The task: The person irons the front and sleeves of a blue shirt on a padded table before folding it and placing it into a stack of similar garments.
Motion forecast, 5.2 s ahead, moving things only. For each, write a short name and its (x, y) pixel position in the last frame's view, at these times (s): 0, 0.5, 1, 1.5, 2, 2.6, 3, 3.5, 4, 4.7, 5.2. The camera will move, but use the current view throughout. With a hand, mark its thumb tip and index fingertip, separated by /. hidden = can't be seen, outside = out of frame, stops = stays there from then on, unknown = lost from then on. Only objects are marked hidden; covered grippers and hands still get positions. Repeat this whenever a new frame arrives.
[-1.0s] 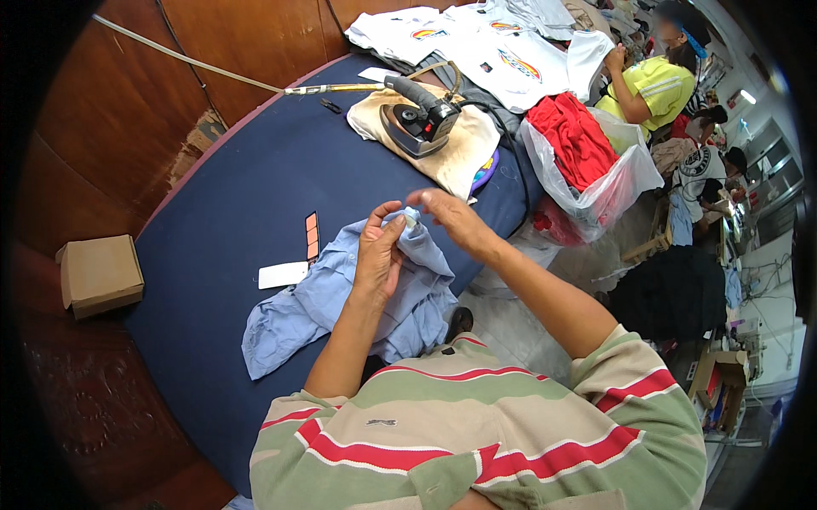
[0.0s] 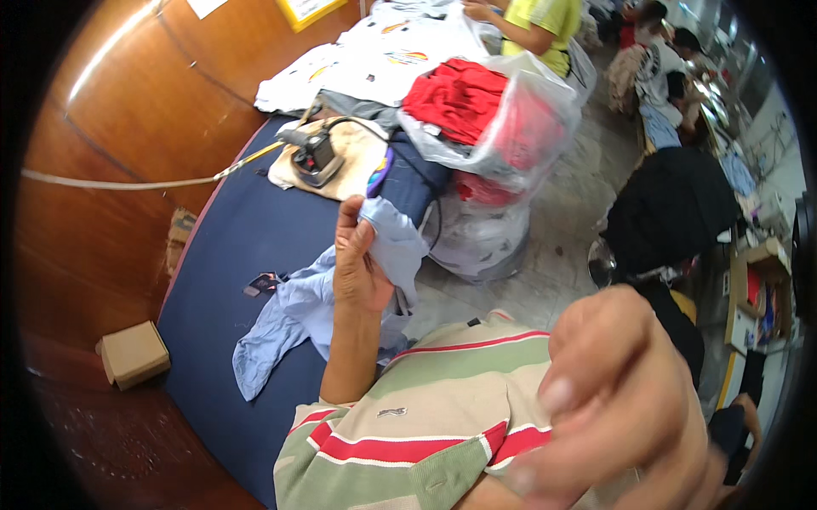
light blue shirt: (329, 293) (638, 162) (663, 97) (681, 85) (676, 91) (652, 49) (648, 34) (649, 26) (609, 19) outside outside
left hand: (368, 223)/(358, 197) (589, 26)/(614, 25) (627, 18)/(647, 21) (660, 35)/(664, 33) (661, 52)/(665, 54) (647, 40)/(647, 39) (642, 22)/(642, 21) (647, 18)/(646, 17) outside outside outside
right hand: (510, 345)/(502, 300) (715, 337)/(710, 313) (767, 148)/(739, 133) (718, 179)/(700, 166) (707, 164)/(696, 160) (677, 125)/(672, 127) (663, 102)/(658, 104) (635, 62)/(631, 60) (620, 27)/(612, 32) outside outside

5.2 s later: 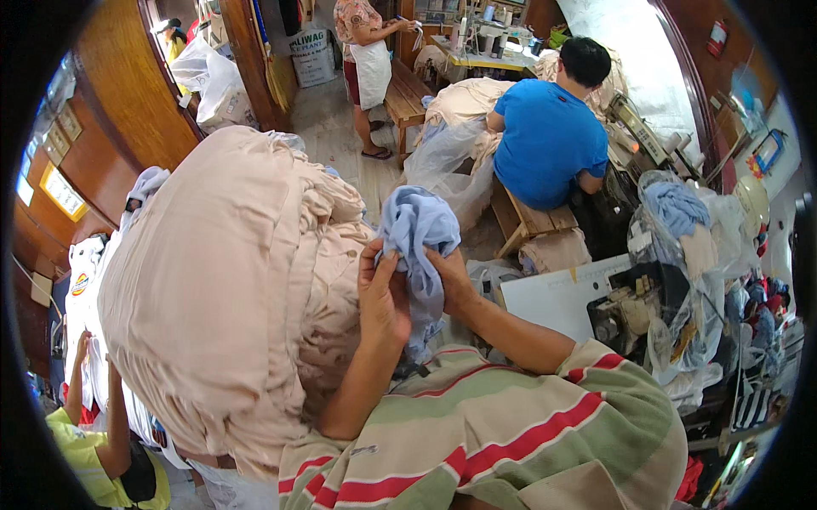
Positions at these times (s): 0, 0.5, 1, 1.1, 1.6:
light blue shirt: (419, 249) (332, 162) (350, 100) (357, 87) (362, 57)
left hand: (392, 254)/(381, 241) (337, 183)/(324, 182) (327, 107)/(329, 111) (331, 96)/(336, 98) (317, 63)/(326, 65)
right hand: (419, 248)/(416, 225) (341, 167)/(325, 158) (360, 91)/(348, 94) (369, 79)/(358, 80) (380, 41)/(368, 48)

